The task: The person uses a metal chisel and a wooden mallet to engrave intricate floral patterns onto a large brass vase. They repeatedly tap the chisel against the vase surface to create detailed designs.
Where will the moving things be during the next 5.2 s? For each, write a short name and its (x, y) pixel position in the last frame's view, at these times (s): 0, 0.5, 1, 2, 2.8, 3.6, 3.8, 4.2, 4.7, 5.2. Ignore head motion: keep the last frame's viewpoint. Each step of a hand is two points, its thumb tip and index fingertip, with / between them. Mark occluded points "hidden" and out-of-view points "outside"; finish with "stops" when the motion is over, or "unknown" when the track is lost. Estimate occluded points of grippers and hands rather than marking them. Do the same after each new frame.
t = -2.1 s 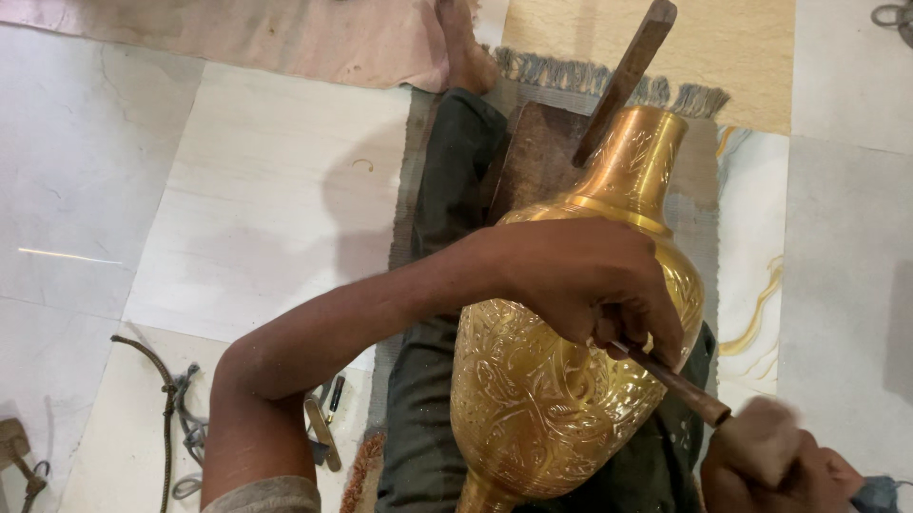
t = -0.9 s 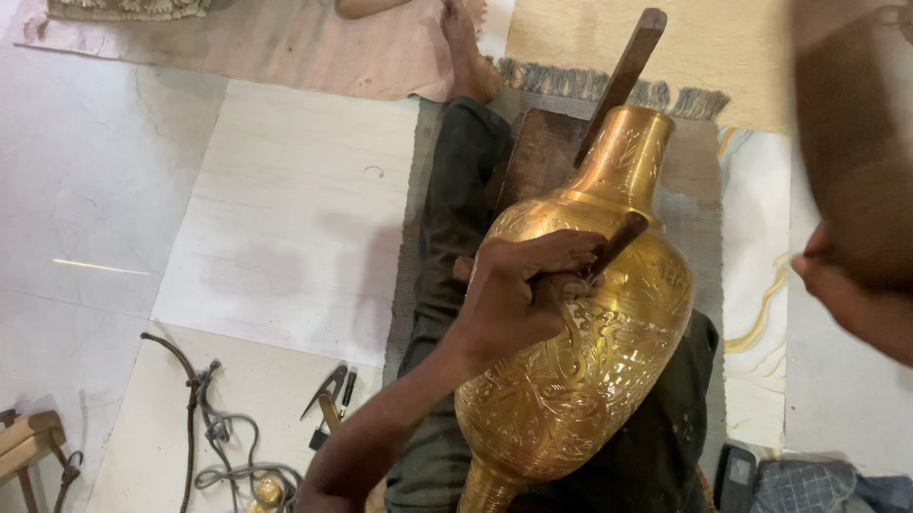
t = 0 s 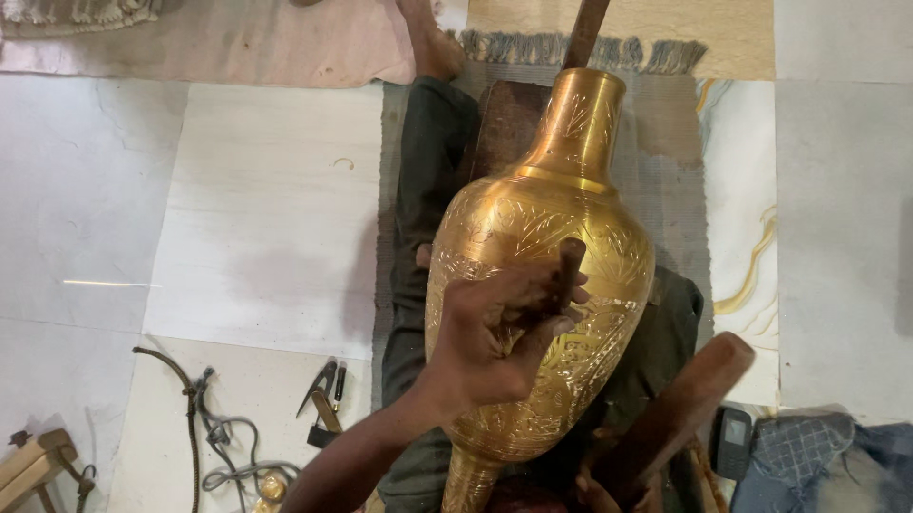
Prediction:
metal chisel: (564, 279) (571, 294) (547, 301) hidden (559, 309) (551, 281) (557, 281) (560, 281) (535, 288) hidden
wooden stick mallet: (673, 420) (667, 298) (616, 266) (521, 267) (584, 250) (679, 316) (686, 257) (747, 137) (526, 234) (517, 258)
left hand: (562, 321)/(577, 282) (513, 308)/(557, 271) (505, 314)/(543, 278) (509, 314)/(531, 283) (517, 337)/(564, 272) (525, 291)/(553, 259) (510, 294)/(551, 256) (502, 317)/(543, 262) (501, 304)/(532, 262) (510, 306)/(523, 266)
right hand: (589, 445)/(605, 424) (629, 383)/(652, 366) (735, 329)/(733, 294) (701, 326)/(689, 286) (691, 344)/(698, 303) (638, 402)/(654, 376) (671, 353)/(697, 328) (738, 321)/(734, 272) (689, 282)/(691, 248) (692, 295)/(674, 254)

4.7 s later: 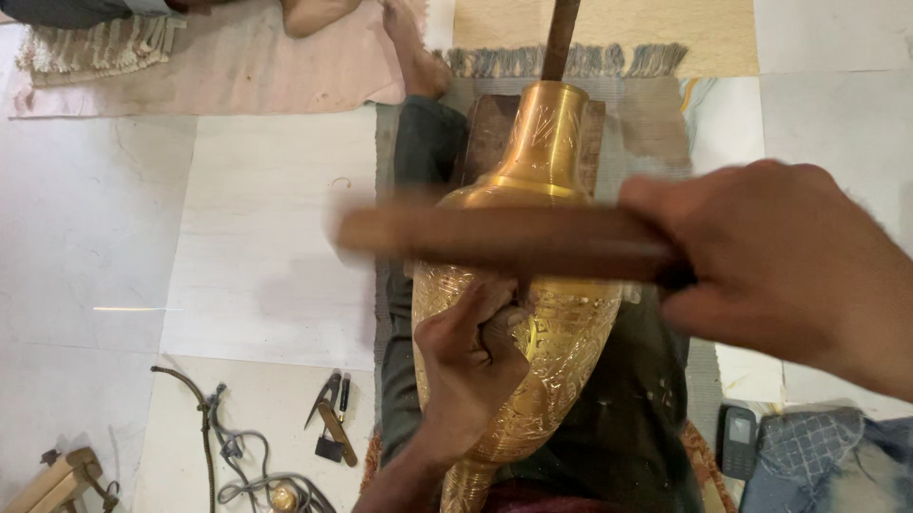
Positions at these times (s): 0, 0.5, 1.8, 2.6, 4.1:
metal chisel: (522, 292) hidden (595, 257) (567, 268) (520, 252)
wooden stick mallet: (511, 239) (503, 263) (677, 394) (660, 250) (488, 183)
left hand: (490, 309)/(517, 267) (500, 311)/(508, 270) (563, 261)/(601, 236) (504, 286)/(552, 241) (490, 299)/(503, 243)
right hand: (671, 279)/(671, 245) (674, 291)/(654, 252) (641, 448)/(666, 420) (655, 337)/(679, 317) (650, 237)/(613, 203)

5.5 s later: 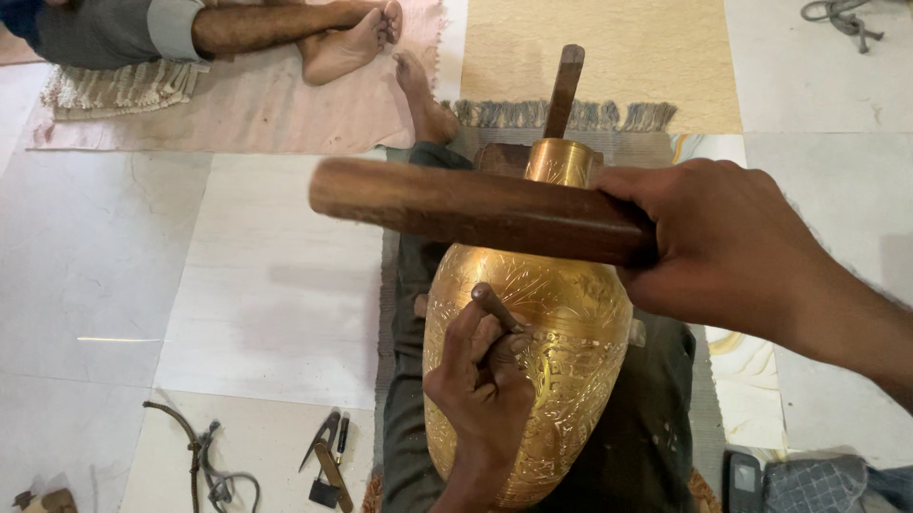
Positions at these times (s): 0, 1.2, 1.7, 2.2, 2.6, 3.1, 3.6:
metal chisel: (499, 311) (562, 279) (577, 302) (565, 289) (528, 285) (515, 287) (493, 290)
wooden stick mallet: (482, 211) (704, 436) (713, 307) (629, 235) (547, 230) (500, 189) (468, 150)
left hand: (494, 331)/(483, 289) (549, 319)/(560, 264) (513, 321)/(560, 277) (517, 320)/(550, 269) (502, 325)/(511, 266) (495, 324)/(501, 275) (485, 329)/(480, 278)
right hand: (642, 276)/(606, 232) (650, 467)/(667, 449) (676, 392)/(697, 364) (685, 311)/(701, 283) (680, 274)/(670, 249) (639, 276)/(633, 246) (630, 246)/(603, 219)

